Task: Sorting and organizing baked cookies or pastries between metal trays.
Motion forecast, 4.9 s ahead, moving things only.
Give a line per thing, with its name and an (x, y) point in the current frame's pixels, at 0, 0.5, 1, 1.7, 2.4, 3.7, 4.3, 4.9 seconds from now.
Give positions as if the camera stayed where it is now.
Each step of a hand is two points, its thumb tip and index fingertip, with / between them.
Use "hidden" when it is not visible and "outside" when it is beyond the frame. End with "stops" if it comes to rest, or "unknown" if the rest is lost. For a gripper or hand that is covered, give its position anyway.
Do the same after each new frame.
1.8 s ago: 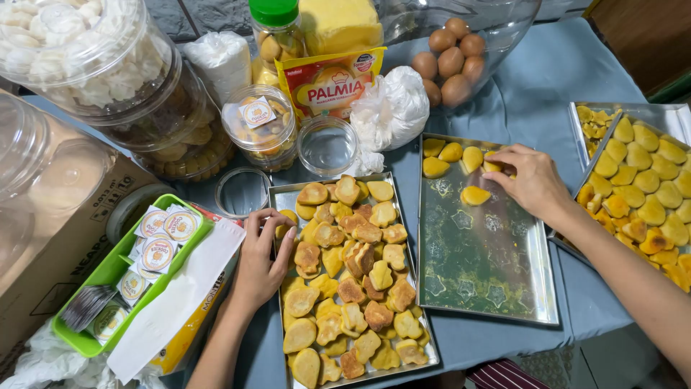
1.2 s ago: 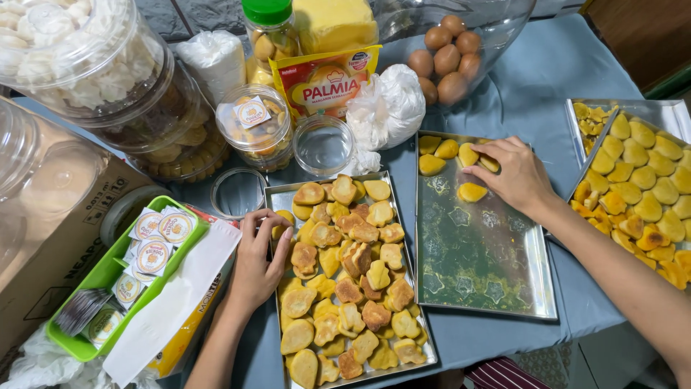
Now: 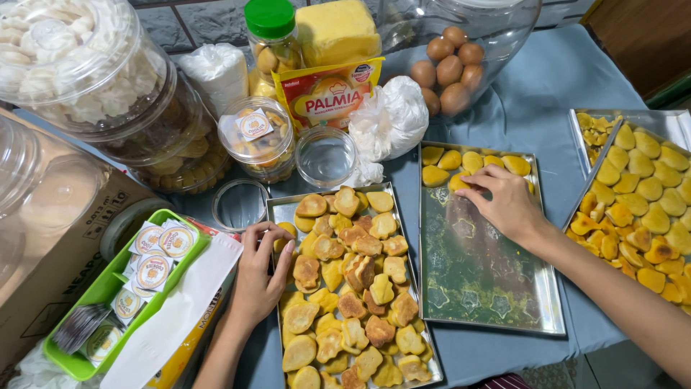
left hand: (291, 247)/(290, 238) (293, 247)/(290, 238) (292, 247)/(291, 238) (292, 247)/(291, 239) (288, 248)/(287, 239) (269, 249)/(277, 233) (272, 248)/(276, 232) (267, 249)/(276, 233)
right hand: (461, 191)/(461, 177) (478, 170)/(476, 165) (523, 202)/(516, 177) (532, 212)/(517, 191) (519, 194)/(514, 179) (426, 193)/(412, 181) (495, 204)/(488, 190) (388, 226)/(381, 226)

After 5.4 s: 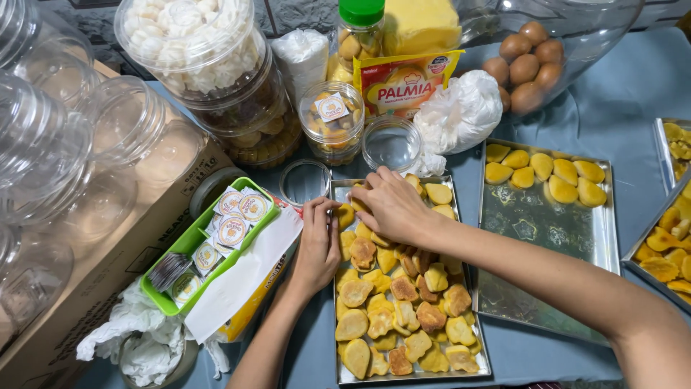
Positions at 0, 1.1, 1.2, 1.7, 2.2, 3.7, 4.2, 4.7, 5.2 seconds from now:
yellow teardrop cookie: (360, 201) (542, 189) stops
yellow teardrop cookie: (344, 216) (344, 216) (344, 216) (344, 216) (345, 213) (494, 192) stops
yellow teardrop cookie: hidden (367, 224) (367, 224) (367, 224) (367, 224) (367, 224) (367, 224) (365, 229) (406, 205)
left hand: (336, 220)/(342, 205) (339, 219)/(344, 204) (339, 219)/(344, 204) (335, 217)/(342, 203) (330, 225)/(326, 192) (346, 222)/(339, 196) stops
right hand: (359, 213)/(354, 194) (546, 202)/(545, 181) (543, 197)/(545, 177) (461, 202)/(455, 200) (342, 224)/(346, 206) (501, 203)/(496, 183) (499, 208)/(506, 180) (361, 235)/(356, 220) (404, 213)/(385, 178)

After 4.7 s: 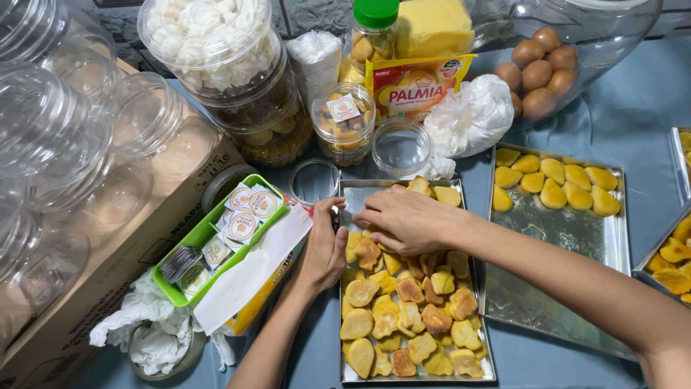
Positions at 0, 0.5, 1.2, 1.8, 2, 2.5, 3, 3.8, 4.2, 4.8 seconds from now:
yellow teardrop cookie: (373, 230) (414, 207) (526, 197) (526, 211) (525, 214) (525, 199) stops
left hand: (344, 226)/(346, 197) (346, 223)/(346, 197) (352, 221)/(347, 199) (353, 221)/(349, 201) (354, 222)/(350, 202) (353, 222)/(356, 210) stops
right hand: (368, 235)/(364, 221) (412, 214)/(394, 179) (539, 218)/(539, 198) (523, 224)/(536, 200) (538, 233)/(526, 209) (533, 208)/(538, 194) (533, 205)/(532, 194) (530, 206)/(530, 198) (546, 191)/(541, 166) (531, 217)/(518, 181)

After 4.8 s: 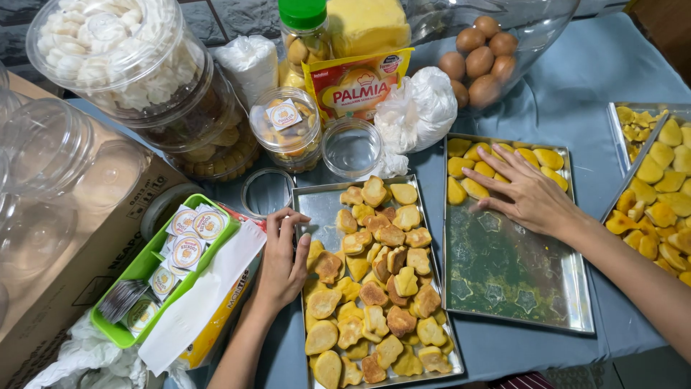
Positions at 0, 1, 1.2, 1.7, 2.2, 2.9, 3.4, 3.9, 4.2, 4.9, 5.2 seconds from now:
yellow teardrop cookie: hidden (357, 266) (357, 266) (357, 266) (357, 266) (342, 254) (332, 245) (495, 188) (492, 205) (503, 210) (495, 198)
left hand: (308, 233)/(308, 220) (310, 234)/(307, 217) (310, 234)/(307, 218) (311, 232)/(308, 218) (310, 233)/(307, 218) (293, 243)/(300, 213) (294, 242)/(299, 213) (300, 236)/(299, 212) stops
right hand: (482, 205)/(467, 170) (475, 201)/(479, 144) (513, 174)/(506, 124) (513, 165)/(504, 151) (517, 168)/(503, 159) (340, 276)/(336, 256) (331, 252)/(316, 230) (501, 196)/(487, 178) (515, 217)/(510, 205) (509, 228)/(522, 212) (495, 212)/(509, 198)

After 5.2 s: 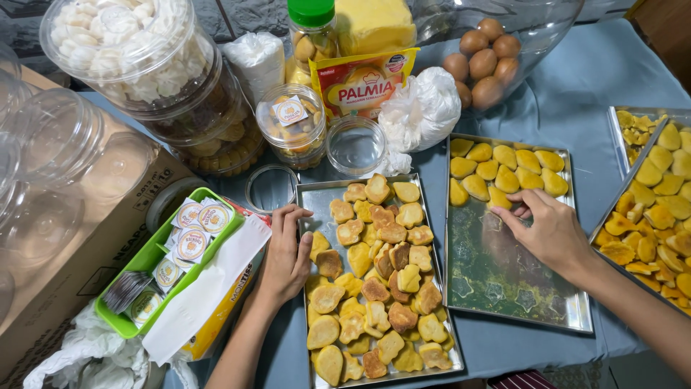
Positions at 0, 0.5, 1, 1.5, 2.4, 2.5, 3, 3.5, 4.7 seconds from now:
yellow teardrop cookie: (360, 258) (360, 258) (351, 259) (355, 260) (354, 247) (351, 248) (473, 200) (521, 206) (519, 204)
right hand: (499, 213)/(513, 199) (489, 210)/(509, 194) (359, 264)/(362, 259) (352, 261)/(353, 251) (356, 255)/(349, 227) (353, 260)/(349, 234) (477, 214)/(492, 173) (532, 219)/(542, 203) (413, 259)/(410, 253)

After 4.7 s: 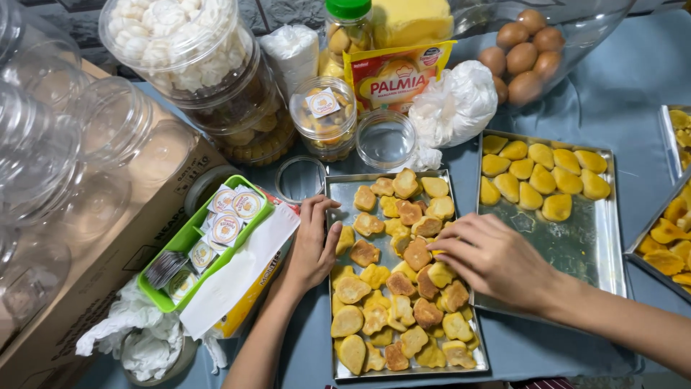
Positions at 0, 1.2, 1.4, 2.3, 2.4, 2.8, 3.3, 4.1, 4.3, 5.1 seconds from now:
yellow teardrop cookie: (439, 253) (588, 222) (579, 214) stops
yellow teardrop cookie: (347, 321) (347, 321) (347, 321) (347, 321) (347, 321) (347, 321) (347, 321) (403, 264) (469, 227) (609, 213)
right hand: (441, 256)/(437, 249) (595, 236)/(602, 227) (587, 235)/(591, 227) (430, 324)/(413, 300) (418, 333)/(384, 320) (384, 272)/(377, 262) (377, 266)/(369, 250) (408, 270)/(394, 252) (474, 238)/(468, 213) (620, 210)/(625, 202)

